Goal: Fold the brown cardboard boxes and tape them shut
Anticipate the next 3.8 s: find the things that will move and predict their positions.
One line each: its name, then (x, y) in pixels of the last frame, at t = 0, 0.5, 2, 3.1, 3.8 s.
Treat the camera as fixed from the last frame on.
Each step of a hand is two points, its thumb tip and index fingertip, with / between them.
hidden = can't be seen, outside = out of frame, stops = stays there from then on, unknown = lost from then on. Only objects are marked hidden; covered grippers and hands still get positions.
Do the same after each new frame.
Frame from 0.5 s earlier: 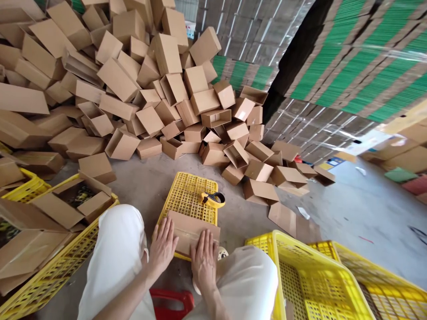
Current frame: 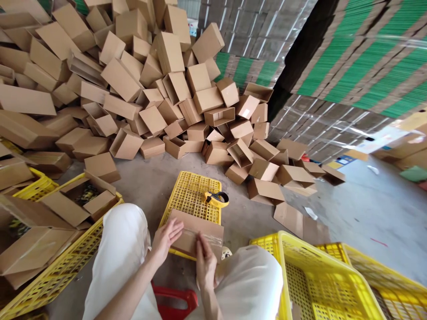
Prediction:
left hand: (172, 222)/(182, 220) (183, 227)/(181, 234) (182, 233)/(180, 217) (169, 235)/(166, 213) (175, 234)/(167, 213)
right hand: (200, 242)/(200, 232) (209, 237)/(204, 244) (213, 237)/(227, 234) (221, 238)/(219, 234) (220, 237)/(219, 234)

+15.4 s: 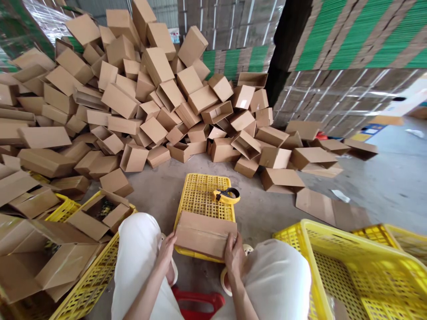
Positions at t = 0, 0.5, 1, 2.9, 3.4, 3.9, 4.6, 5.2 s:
left hand: (177, 234)/(179, 232) (174, 233)/(176, 229) (179, 231)/(180, 228) (222, 257)/(227, 238) (214, 232)/(209, 216) (224, 235)/(216, 218) (213, 230)/(214, 219) (226, 235)/(225, 222)
right hand: (233, 233)/(232, 230) (233, 233)/(232, 231) (233, 232)/(231, 229) (244, 242)/(233, 239) unknown

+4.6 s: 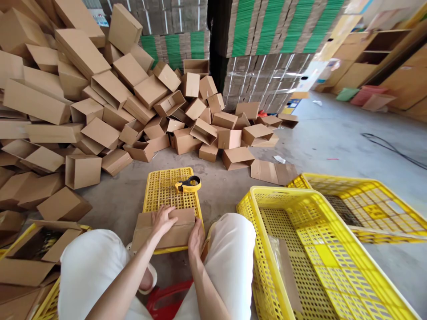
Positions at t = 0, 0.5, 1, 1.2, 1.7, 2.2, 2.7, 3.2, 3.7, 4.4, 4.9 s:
left hand: (175, 218)/(175, 208) (187, 218)/(186, 207) (160, 221)/(156, 208) (155, 221)/(149, 208) (182, 238)/(185, 220) (178, 243)/(178, 224) (154, 238)/(146, 223) (170, 240)/(159, 225) (163, 246)/(158, 229) (150, 229)/(143, 216) (136, 222)/(139, 218)

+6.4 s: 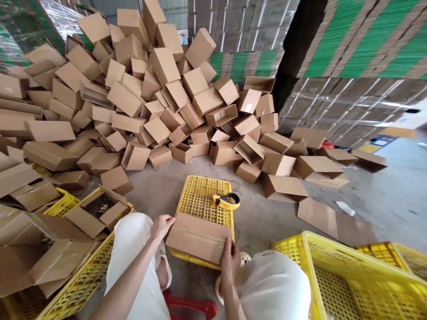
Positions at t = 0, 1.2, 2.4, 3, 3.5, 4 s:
left hand: (174, 218)/(174, 223) (175, 222)/(175, 222) (178, 234)/(174, 221) (182, 235)/(173, 222) (194, 216)/(194, 203) (196, 216)/(194, 202)
right hand: (229, 238)/(226, 239) (229, 238)/(227, 240) (236, 243)/(224, 240) (232, 253)/(234, 237) (212, 244)/(225, 228) (206, 245)/(208, 228)

